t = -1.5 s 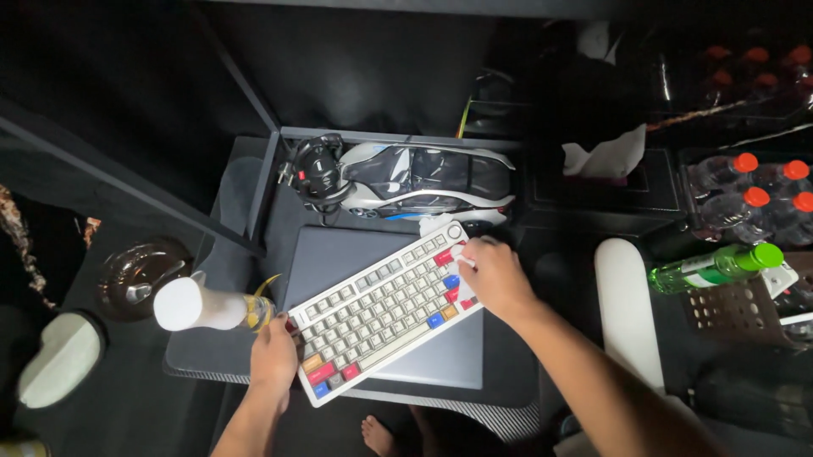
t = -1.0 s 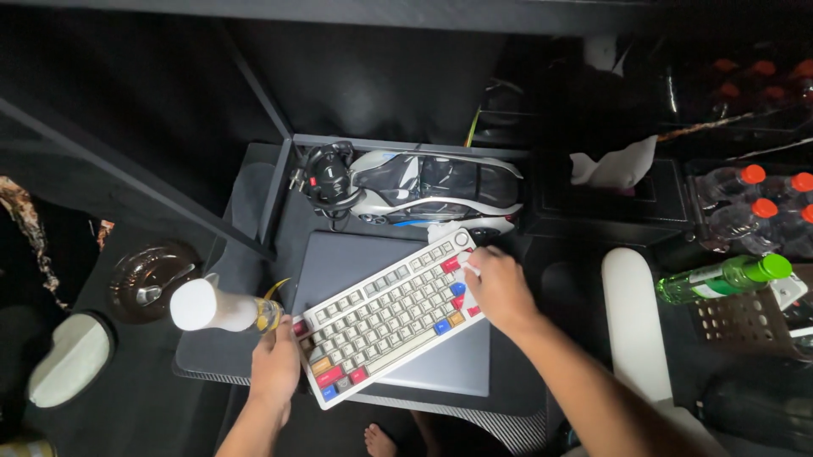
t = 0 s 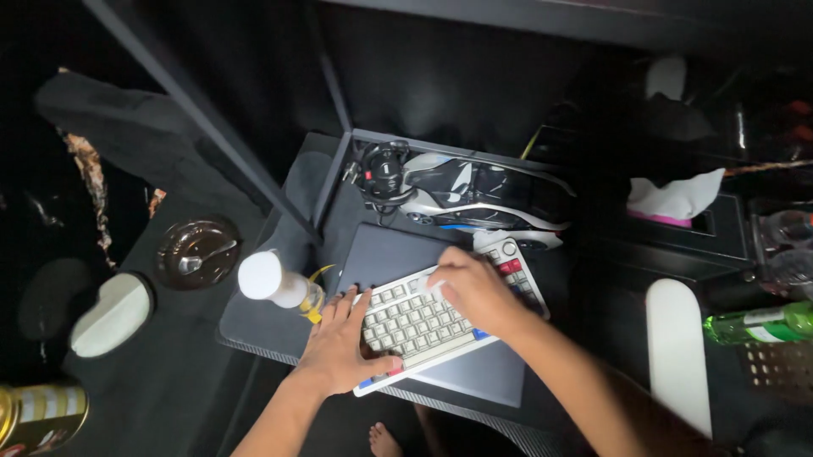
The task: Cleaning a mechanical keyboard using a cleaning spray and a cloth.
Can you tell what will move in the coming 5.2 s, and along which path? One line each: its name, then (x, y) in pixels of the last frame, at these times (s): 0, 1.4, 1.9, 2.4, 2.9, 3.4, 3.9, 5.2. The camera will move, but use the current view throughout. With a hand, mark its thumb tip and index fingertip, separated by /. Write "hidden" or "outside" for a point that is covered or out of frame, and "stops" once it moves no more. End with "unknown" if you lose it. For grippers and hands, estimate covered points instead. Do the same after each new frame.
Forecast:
small white tissue wad: (438, 291) (389, 281) (392, 280) (397, 279) (374, 289) (451, 256) (387, 273) (477, 351)
left hand: (396, 369)/(364, 288) (371, 352)/(323, 294) (361, 353)/(319, 301) (355, 352)/(321, 300) (359, 352)/(325, 301) (362, 346)/(323, 298) (358, 346)/(321, 299) (369, 413)/(373, 298)
right hand: (444, 285)/(431, 281) (394, 273)/(388, 277) (403, 275)/(404, 278) (406, 282)/(406, 281) (385, 286)/(383, 286) (465, 248)/(463, 253) (401, 275)/(405, 269) (475, 357)/(476, 346)

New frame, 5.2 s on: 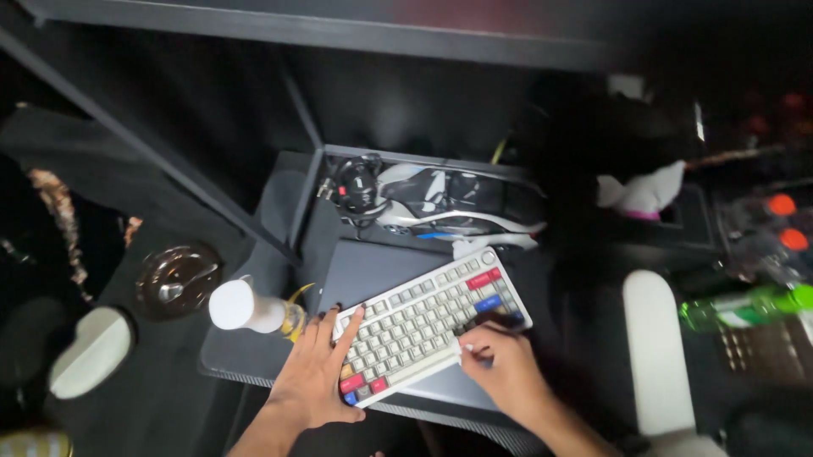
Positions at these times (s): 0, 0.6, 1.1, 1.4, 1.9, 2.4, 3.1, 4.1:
white mechanical keyboard: (429, 326) (427, 338) stops
small white tissue wad: (462, 348) (462, 394) (411, 455) outside (473, 438) (510, 412) (485, 430) outside
left hand: (361, 418)/(358, 304) (361, 434)/(362, 319) (370, 456)/(362, 333) (370, 448)/(362, 329) (365, 452)/(360, 332) (364, 445)/(358, 332) (366, 444)/(358, 331) (363, 451)/(355, 332)
right hand: (461, 353)/(462, 343) (466, 362)/(472, 353) (422, 403)/(417, 389) (434, 398)/(428, 386) (472, 366)/(469, 360) (493, 345)/(496, 345) (486, 348)/(489, 350) (384, 440)/(381, 428)

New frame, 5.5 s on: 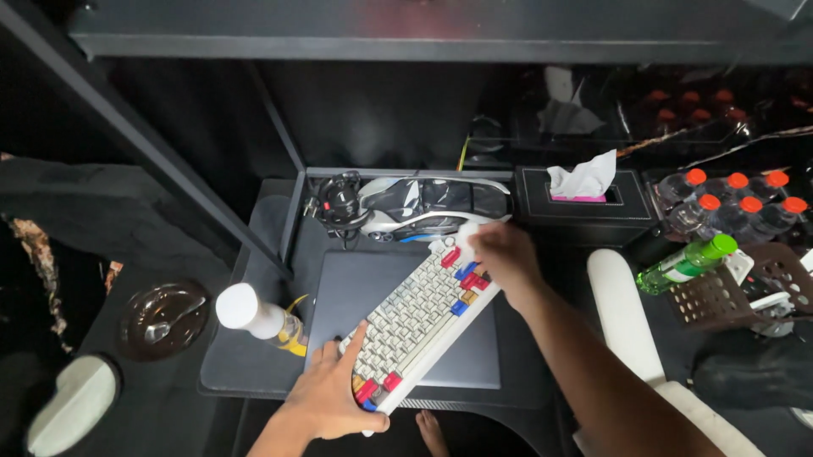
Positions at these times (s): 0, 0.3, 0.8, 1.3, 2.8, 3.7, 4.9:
white mechanical keyboard: (419, 324) (416, 325) (421, 333) (453, 320) (393, 373) (424, 348) (131, 397)
small white tissue wad: (467, 236) (407, 245) stops
left hand: (377, 427)/(357, 322) (370, 429)/(352, 322) (368, 439)/(351, 325) (458, 423)/(381, 259) (234, 401)/(310, 325) (217, 346)/(288, 318) (98, 435)/(171, 381)
right hand: (471, 239)/(474, 237) (498, 242)/(506, 253) (438, 322)/(437, 301) (437, 349)/(463, 301) (448, 295)/(468, 318) (613, 335)/(559, 323) (224, 264)/(205, 301)

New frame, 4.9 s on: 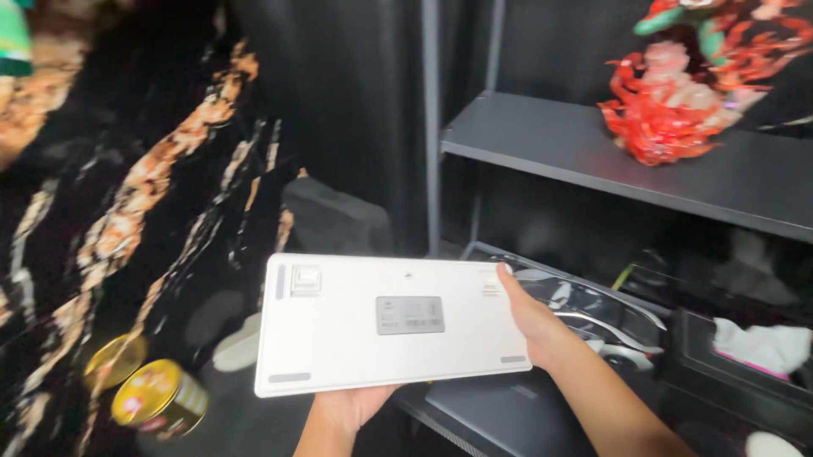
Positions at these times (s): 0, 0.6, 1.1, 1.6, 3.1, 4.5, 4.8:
white mechanical keyboard: (400, 324) (308, 357) hidden hidden (325, 347) (461, 396) (593, 420)
clear spray bottle with white top: (444, 322) (444, 322) (444, 320) (448, 288) (482, 262) (445, 316) (445, 316)
left hand: (371, 338)/(407, 330) (361, 420)/(387, 396) unknown
right hand: (500, 266)/(463, 287) (452, 296)/(449, 283) (428, 326)/(439, 299) (456, 228)/(416, 241) (441, 264)/(433, 247) (597, 361)/(555, 368) (753, 451)/(692, 444)

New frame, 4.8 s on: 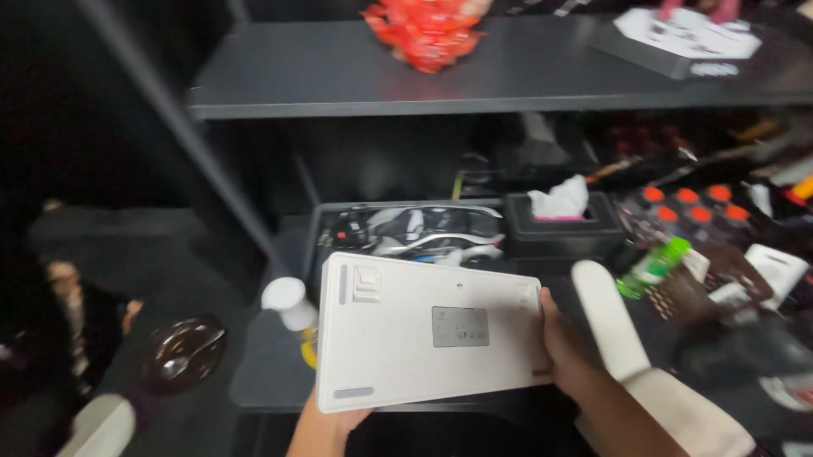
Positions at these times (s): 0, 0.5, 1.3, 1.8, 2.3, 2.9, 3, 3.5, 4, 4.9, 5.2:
white mechanical keyboard: (438, 333) (498, 329) (487, 336) (490, 330) (491, 328) (491, 327) (488, 329) (499, 327) (498, 328) (505, 332) (505, 327)
beige cloth: (673, 419) (673, 419) (673, 419) (673, 419) (658, 441) (613, 318) (543, 317) (519, 296) (548, 309) (467, 316) (470, 323)
left hand: (357, 331)/(380, 321) (425, 279)/(438, 273) (418, 286)/(420, 287) (425, 277)/(427, 277) (433, 269)/(432, 268) (425, 278)/(425, 277) (427, 279)/(427, 278) (430, 277)/(430, 278) (428, 277)/(428, 279) (393, 270)/(434, 282) (385, 269)/(431, 279)
right hand: (543, 291)/(512, 306) (593, 317)/(568, 325) (578, 321)/(560, 331) (660, 375)/(681, 366) (682, 428)/(700, 419) (570, 302)/(581, 292) (505, 304)/(519, 284) (498, 329)/(496, 292) (510, 333)/(516, 302) (452, 354)/(434, 303) (455, 353)/(441, 310)

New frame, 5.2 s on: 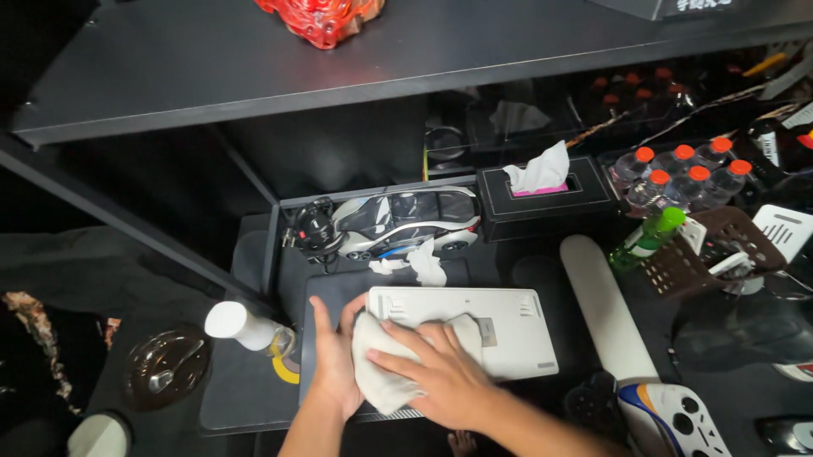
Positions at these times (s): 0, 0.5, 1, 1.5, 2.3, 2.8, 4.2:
beige cloth: (404, 355) (475, 296) (500, 313) (520, 339) (424, 365) (414, 358) (503, 315)
left hand: (310, 296)/(374, 293) (339, 298)/(374, 298) (360, 303)/(370, 299) (373, 306)/(372, 297) (383, 304)/(374, 288) (371, 303)/(373, 290) (363, 295)/(375, 290)
right hand: (405, 378)/(379, 336) (471, 323)/(471, 295) (475, 329)/(483, 300) (489, 344)/(494, 312) (422, 394)/(426, 336) (404, 385)/(402, 331) (471, 322)/(481, 292)

